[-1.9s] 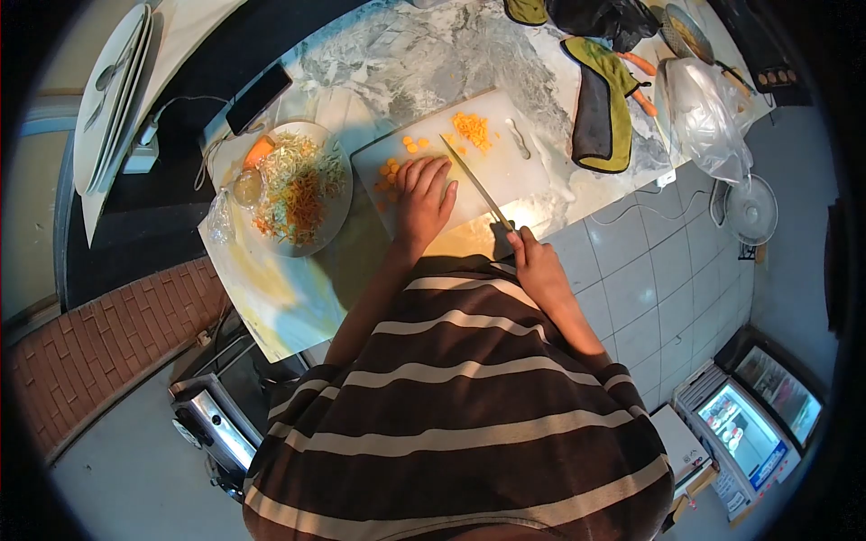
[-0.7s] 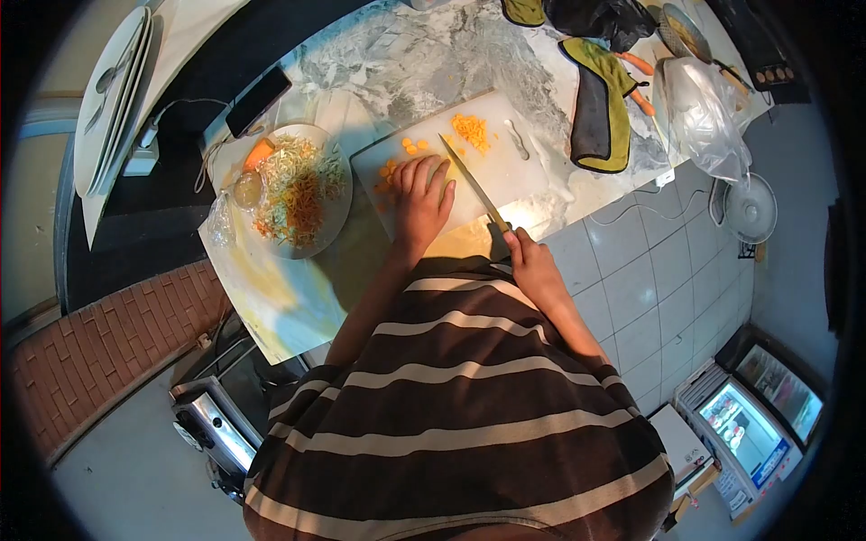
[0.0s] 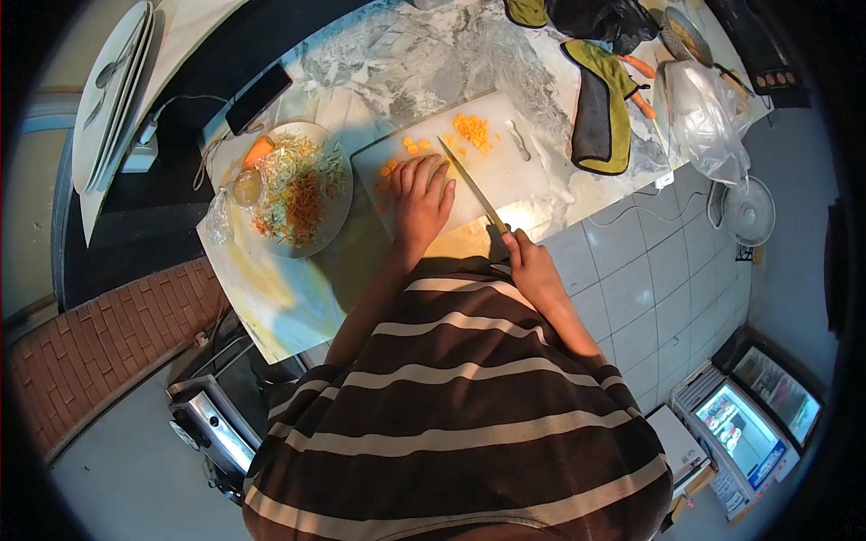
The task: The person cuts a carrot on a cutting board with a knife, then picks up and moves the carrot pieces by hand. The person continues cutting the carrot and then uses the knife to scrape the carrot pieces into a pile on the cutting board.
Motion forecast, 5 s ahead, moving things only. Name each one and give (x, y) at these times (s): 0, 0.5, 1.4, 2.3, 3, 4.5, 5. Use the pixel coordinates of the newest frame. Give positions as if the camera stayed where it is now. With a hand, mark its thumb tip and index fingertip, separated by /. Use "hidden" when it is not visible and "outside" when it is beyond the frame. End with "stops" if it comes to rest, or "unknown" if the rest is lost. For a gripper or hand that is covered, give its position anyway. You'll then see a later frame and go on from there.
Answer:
kitchen knife: (480, 195) (478, 195) (478, 195) (476, 184) (486, 173) (494, 192) (493, 196)
small bunch of carrot slices: (448, 172) (447, 171) (446, 171) (449, 169) hidden (449, 162) (428, 152)
left hand: (452, 181)/(445, 162) (451, 180)/(444, 161) (451, 180)/(444, 160) (453, 181)/(447, 158) (442, 142)/(437, 124) (453, 171)/(455, 159) (431, 165)/(426, 140)
right hand: (507, 232)/(515, 240) (503, 232)/(513, 233) (504, 233)/(517, 238) (502, 216)/(517, 215) (514, 213)/(509, 224) (523, 230)/(525, 237) (522, 234)/(524, 241)

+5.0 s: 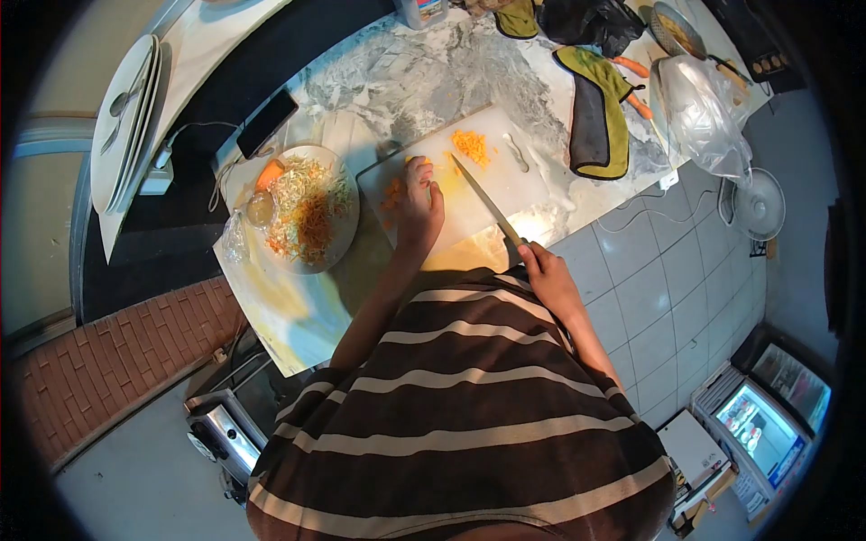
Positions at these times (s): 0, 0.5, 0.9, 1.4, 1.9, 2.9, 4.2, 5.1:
kitchen knife: (492, 208) (496, 208) (490, 211) (483, 209) (481, 210) stops
small bunch of carrot slices: (428, 169) (426, 163) (432, 171) (440, 181) stops
left hand: (432, 182)/(425, 158) (435, 174)/(429, 153) (435, 182)/(429, 163) (446, 206)/(442, 181) stops
right hand: (521, 244)/(526, 251) (525, 244)/(529, 251) (519, 248)/(524, 254) (512, 244)/(519, 248) (511, 245)/(519, 250) (507, 242)/(517, 247) (503, 247)/(517, 250) (499, 244)/(512, 245)

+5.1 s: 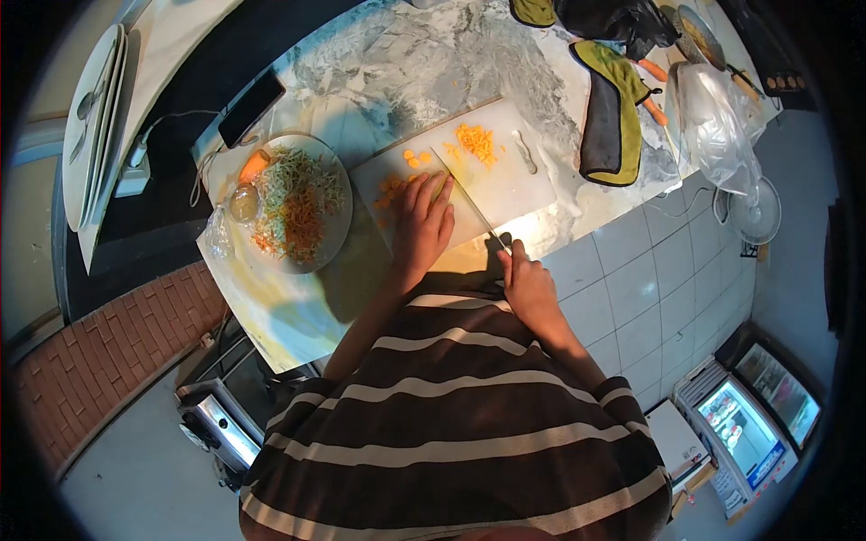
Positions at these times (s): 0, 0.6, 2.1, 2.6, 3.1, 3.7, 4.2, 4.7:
kitchen knife: (478, 214) (486, 200) (485, 223) (503, 193) (492, 199) (489, 206) (489, 206) (488, 199)
small bunch of carrot slices: (445, 179) hidden (421, 213) (434, 187) (449, 174) stops
left hand: (450, 206)/(451, 177) (444, 206)/(436, 176) (419, 180)/(418, 171) (448, 177)/(445, 174) (445, 176)/(447, 163) unknown
right hand: (502, 251)/(515, 251) (520, 243)/(534, 235) (510, 265)/(514, 263) (539, 225)/(540, 227) (524, 236)/(527, 239) stops

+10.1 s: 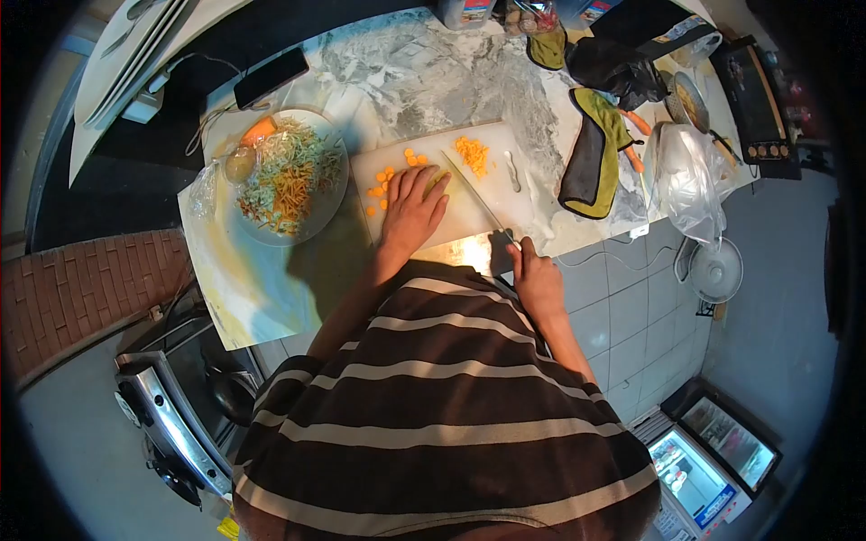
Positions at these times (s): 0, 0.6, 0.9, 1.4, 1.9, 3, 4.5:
kitchen knife: (484, 207) (475, 215) (492, 208) (494, 212) (471, 217) (466, 209) (466, 208)
small bunch of carrot slices: (442, 176) (433, 179) (440, 178) (434, 182) (428, 186) (432, 182) (434, 180)
left hand: (444, 196)/(447, 172) (429, 188)/(427, 168) (453, 196)/(447, 167) (462, 185)/(457, 156) (439, 209)/(433, 186) (444, 208)/(440, 178) (447, 206)/(442, 175)
right hand: (511, 244)/(526, 250) (500, 248)/(514, 249) (515, 246)/(532, 248) (515, 251)/(530, 255) (498, 252)/(503, 255) (494, 251)/(501, 255) (490, 251)/(500, 255)

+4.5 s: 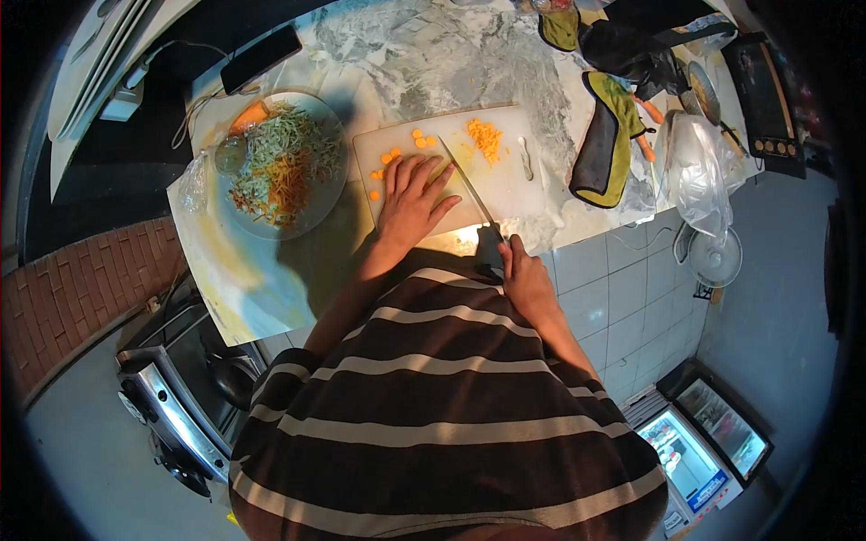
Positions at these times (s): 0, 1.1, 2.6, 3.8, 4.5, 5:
right hand: (501, 244)/(511, 247) (519, 247)/(526, 253) (510, 245)/(516, 251) stops

